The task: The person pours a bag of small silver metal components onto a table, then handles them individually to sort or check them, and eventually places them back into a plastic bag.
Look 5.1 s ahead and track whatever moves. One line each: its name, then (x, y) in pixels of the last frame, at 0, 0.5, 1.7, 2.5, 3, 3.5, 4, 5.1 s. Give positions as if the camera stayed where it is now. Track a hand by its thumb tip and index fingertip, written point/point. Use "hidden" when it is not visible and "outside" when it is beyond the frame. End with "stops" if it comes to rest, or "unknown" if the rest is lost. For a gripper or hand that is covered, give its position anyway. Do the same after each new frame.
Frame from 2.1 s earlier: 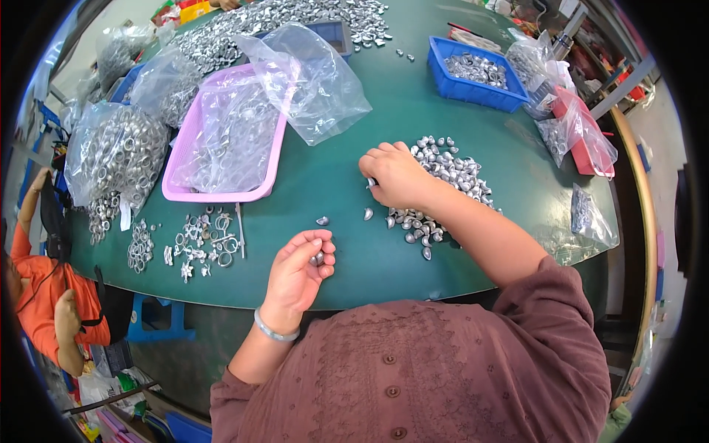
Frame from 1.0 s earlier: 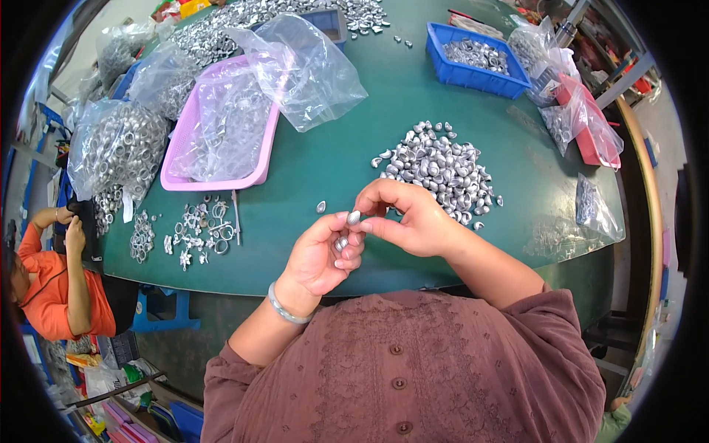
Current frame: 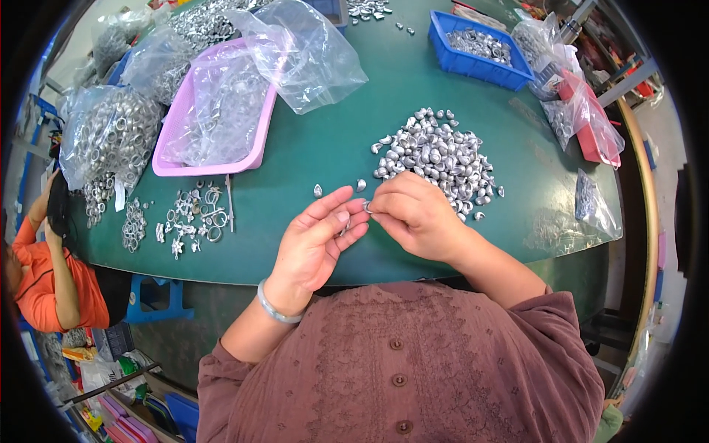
handful of silver metal pieces: (343, 228) (350, 218) (332, 210) (328, 215) (348, 239) (336, 234) (327, 232) (340, 230)
silver teardrop metal piece: (367, 206) (368, 202) (374, 203) (374, 205) (360, 221) (339, 213) (329, 217) hidden
silver teardrop metal piece: (361, 185) (361, 185) (361, 185) (361, 185) (361, 185) (361, 185) hidden (351, 204)
left hand: (338, 207)/(349, 190) (331, 201)/(354, 188) (321, 203)/(348, 180) (319, 223)/(350, 182) (342, 216)/(363, 215) (333, 207)/(346, 217) (321, 213)/(336, 216) (337, 203)/(348, 208)
right hand: (378, 213)/(377, 206) (380, 211)/(378, 203) (386, 214)/(389, 205) (387, 217)/(390, 210) (376, 226)/(372, 221) (391, 186)/(385, 181) (371, 186)/(365, 183) (361, 202)/(353, 199)

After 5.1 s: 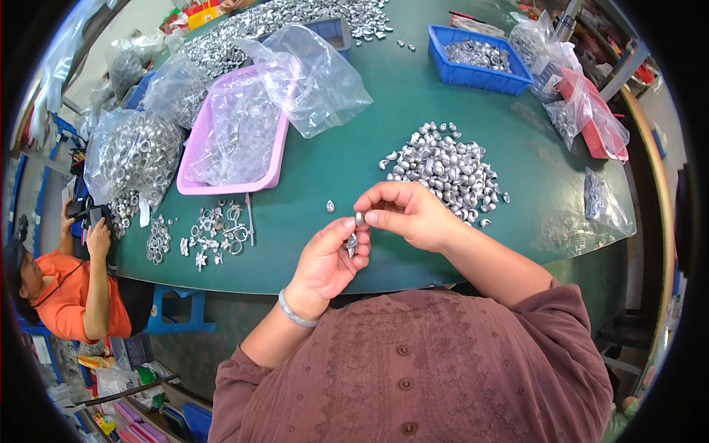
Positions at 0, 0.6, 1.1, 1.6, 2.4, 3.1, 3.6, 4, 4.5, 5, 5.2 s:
handful of silver metal pieces: (351, 244) (355, 245) (357, 240) (360, 243) (337, 256) (346, 249) (353, 244) (358, 240) (355, 250) (340, 259) (344, 254)
silver teardrop metal piece: (359, 219) (369, 222) (365, 218) (377, 214) hidden hidden hidden hidden hidden hidden hidden
silver teardrop metal piece: (383, 164) (383, 164) (383, 164) (383, 164) (382, 166) (366, 211) (375, 208) (386, 206) hidden hidden hidden
silver teardrop metal piece: hidden hidden hidden hidden hidden (394, 155) (394, 155) (394, 155) (394, 155) (372, 160) (363, 161)
left hand: (348, 219)/(358, 223) (355, 218)/(365, 219) (353, 215)/(363, 221) (359, 218)/(373, 225) (335, 230)/(347, 229) (359, 207)/(367, 195) (358, 203)/(373, 204) (358, 202)/(375, 212) (350, 220)/(365, 222) (345, 233)/(356, 231) (346, 223)/(361, 224)
right hand: (369, 218)/(362, 215) (383, 227)/(382, 220) (383, 225)/(382, 216) (392, 206)/(384, 210) (389, 158)/(383, 160) (377, 211)/(367, 199) (391, 220)/(388, 209) (395, 203)/(391, 205) (385, 220)/(378, 219) (392, 155)/(386, 155) (367, 162)/(366, 161)

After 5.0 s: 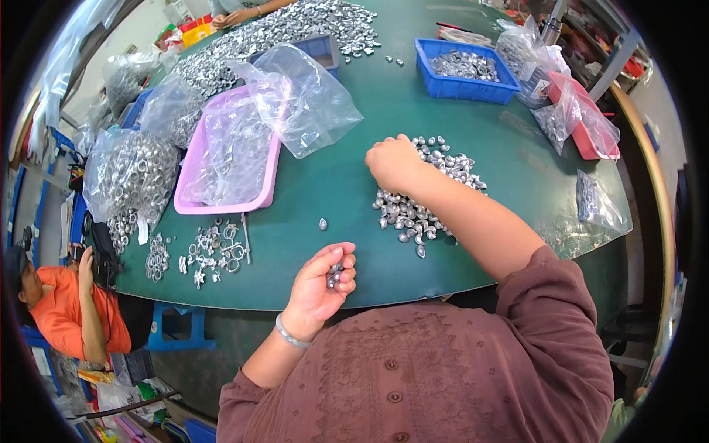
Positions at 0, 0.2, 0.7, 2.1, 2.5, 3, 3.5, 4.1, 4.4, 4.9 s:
handful of silver metal pieces: (333, 276) (337, 270) (342, 259) (337, 267) (339, 269) (342, 272) (345, 275) (343, 276) (343, 275) (339, 271)
silver teardrop metal piece: (361, 178) (353, 180) (358, 226) hidden hidden hidden hidden hidden hidden hidden
silver teardrop metal piece: hidden hidden hidden hidden (367, 212) (366, 236) (360, 246) (362, 242) (359, 246) (346, 254)
left hand: (338, 250)/(349, 248) (338, 241)/(353, 241) (345, 226)/(361, 230) (332, 246)/(345, 245) (343, 242)/(351, 241) (357, 241)/(359, 231) (348, 242)/(356, 236) (343, 240)/(357, 246) (345, 239)/(357, 249) (337, 249)/(351, 245)
right hand: (382, 171)/(377, 171) (357, 181)/(356, 179) (372, 217)/(360, 220) (382, 206)/(378, 200) (374, 216)/(372, 207) (370, 243)/(371, 231) (370, 255)/(371, 244) (373, 236)/(371, 239) (369, 238)/(364, 242) (387, 213)/(383, 208)

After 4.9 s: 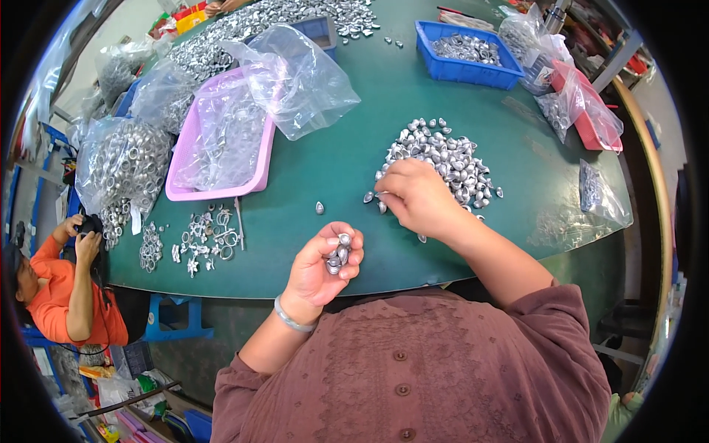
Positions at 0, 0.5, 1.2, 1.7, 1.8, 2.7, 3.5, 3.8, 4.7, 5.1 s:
handful of silver metal pieces: (337, 257) (336, 258) (349, 258) (349, 263) (350, 263) (347, 256) (340, 261) (341, 263) (353, 253) (354, 256)
silver teardrop metal piece: (368, 197) (366, 209) (362, 227) (365, 236) (364, 239) (357, 225) hidden hidden hidden hidden
silver teardrop metal piece: hidden hidden hidden hidden hidden hidden (375, 195) (373, 211) (369, 222) (369, 225)
left hand: (335, 234)/(350, 230) (335, 231)/(346, 228) (352, 222)/(364, 233) (352, 225)/(366, 240) (351, 225)/(366, 242) (345, 222)/(361, 231) (342, 234)/(354, 227) (347, 236)/(358, 230) (360, 219)/(366, 212) (356, 216)/(363, 222)
right hand: (387, 196)/(383, 191) (378, 195)/(376, 193) (368, 220)/(363, 221) (377, 237)/(372, 229) (377, 240)/(372, 232) (393, 203)/(387, 197) (392, 211)/(387, 204) (381, 217)/(374, 209) (382, 217)/(375, 215) (379, 223)/(371, 225)

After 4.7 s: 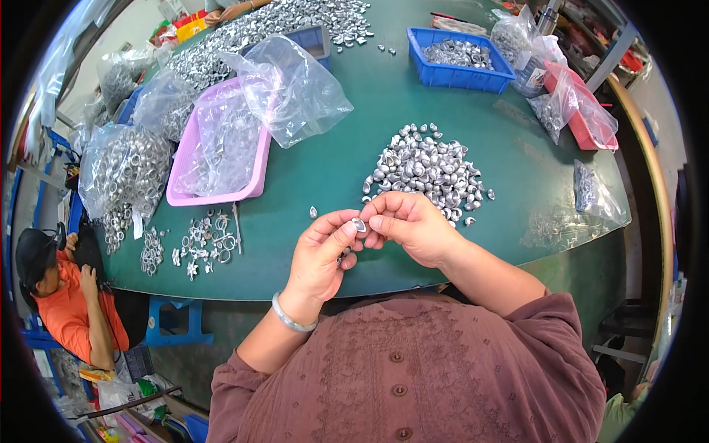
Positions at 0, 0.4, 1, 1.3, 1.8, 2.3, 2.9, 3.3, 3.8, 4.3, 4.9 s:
handful of silver metal pieces: (343, 256) (345, 259) (343, 258) (342, 261) (306, 275) (248, 294) (244, 299) (272, 292) (274, 289) (280, 266) (293, 254)
silver teardrop metal piece: (359, 225) (359, 229) (356, 229) (355, 233) (317, 245) (248, 268) (272, 258) (293, 267) (279, 285) hidden hidden
left hand: (350, 223)/(356, 216) (346, 220)/(354, 226) (343, 221)/(356, 232) (342, 222)/(354, 236) (301, 236)/(315, 248) (240, 262)/(250, 270) (238, 268)/(247, 275) (266, 263)/(282, 265) (275, 264)/(286, 261) (279, 236)/(290, 234) (295, 222)/(301, 226)
right hand: (371, 220)/(365, 218) (368, 226)/(361, 228) (371, 220)/(364, 228) (367, 230)/(360, 234) (327, 246)/(323, 248) (252, 271)/(251, 271) (280, 262)/(279, 259) (307, 275)/(301, 268) (333, 216)/(319, 205) (307, 200)/(300, 209) (312, 212)/(305, 218)

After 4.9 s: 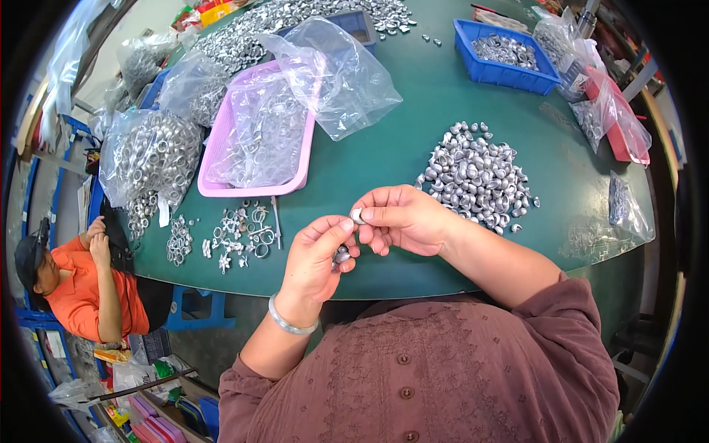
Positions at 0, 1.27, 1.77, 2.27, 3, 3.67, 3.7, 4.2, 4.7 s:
handful of silver metal pieces: (341, 255) (344, 251) (356, 268) (369, 265) (371, 250) (378, 254) (378, 255) (376, 254) (382, 257)
silver teardrop metal piece: (357, 215) (357, 205) (357, 199) stops
left hand: (346, 221)/(351, 225) (342, 216)/(358, 228) (359, 241)/(369, 241) (375, 238)/(385, 238) (377, 222)/(388, 220) (383, 219)/(396, 228) (383, 219)/(395, 228) (377, 218)/(388, 228) (379, 225)/(390, 232)
right hand: (365, 211)/(357, 217) (368, 210)/(363, 205) (387, 207)/(381, 197) (425, 202)/(421, 194) (419, 208)/(420, 206) (401, 214)/(389, 201) (400, 216)/(389, 203) (401, 228)/(395, 216) (398, 241)/(394, 226)

